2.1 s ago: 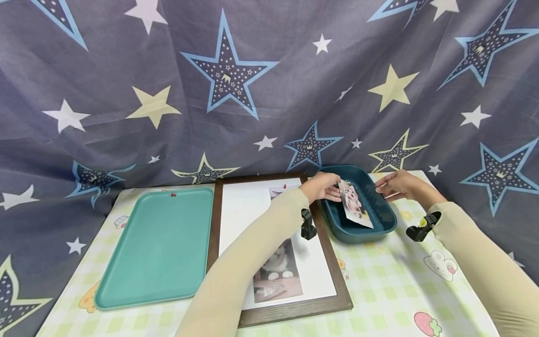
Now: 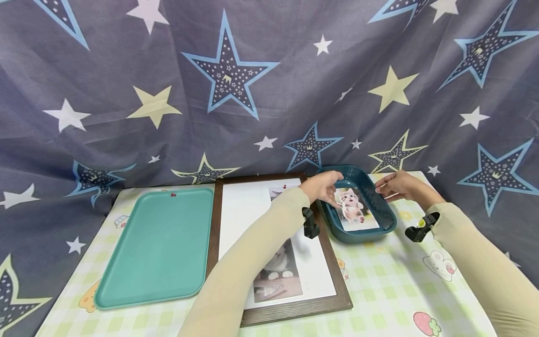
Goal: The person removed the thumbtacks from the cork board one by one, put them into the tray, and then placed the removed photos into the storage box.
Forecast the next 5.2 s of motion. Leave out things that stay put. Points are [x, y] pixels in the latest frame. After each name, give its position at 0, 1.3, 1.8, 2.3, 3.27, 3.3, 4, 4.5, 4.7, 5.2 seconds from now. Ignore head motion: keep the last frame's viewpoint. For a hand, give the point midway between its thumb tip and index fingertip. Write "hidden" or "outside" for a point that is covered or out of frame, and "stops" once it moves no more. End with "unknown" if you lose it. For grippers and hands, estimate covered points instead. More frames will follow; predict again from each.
left hand: [331, 184] [312, 175] [289, 171] [274, 173] [272, 179] [272, 179] [274, 186] [276, 188] stops
right hand: [367, 190] [366, 190] [365, 184] [339, 164] [276, 202] [276, 203] [276, 213] stops

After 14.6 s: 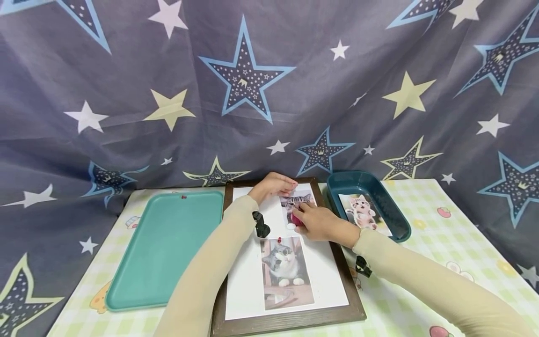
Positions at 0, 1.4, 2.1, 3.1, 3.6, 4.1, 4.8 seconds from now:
left hand: [290, 185] [246, 169] [222, 175] [203, 187] [198, 192] [197, 196] [197, 199]

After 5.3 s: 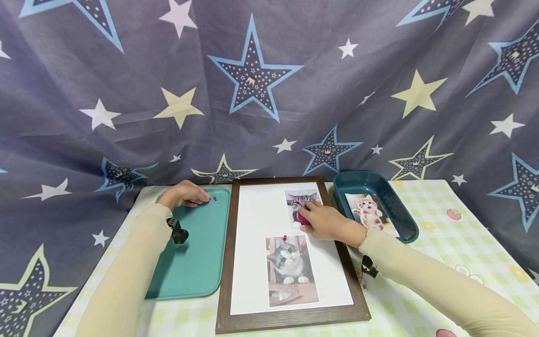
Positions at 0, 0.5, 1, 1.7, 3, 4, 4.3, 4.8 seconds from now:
left hand: [204, 198] [205, 198] [205, 196] [206, 189] [261, 188] [275, 194] stops

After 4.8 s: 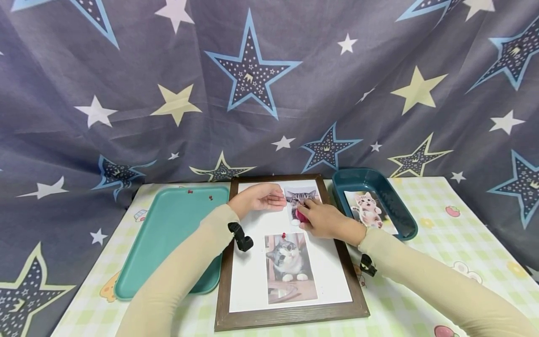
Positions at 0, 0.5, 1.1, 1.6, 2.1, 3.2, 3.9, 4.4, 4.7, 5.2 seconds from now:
left hand: [275, 194] [276, 194] [278, 195] [278, 195] [278, 196] [282, 200] stops

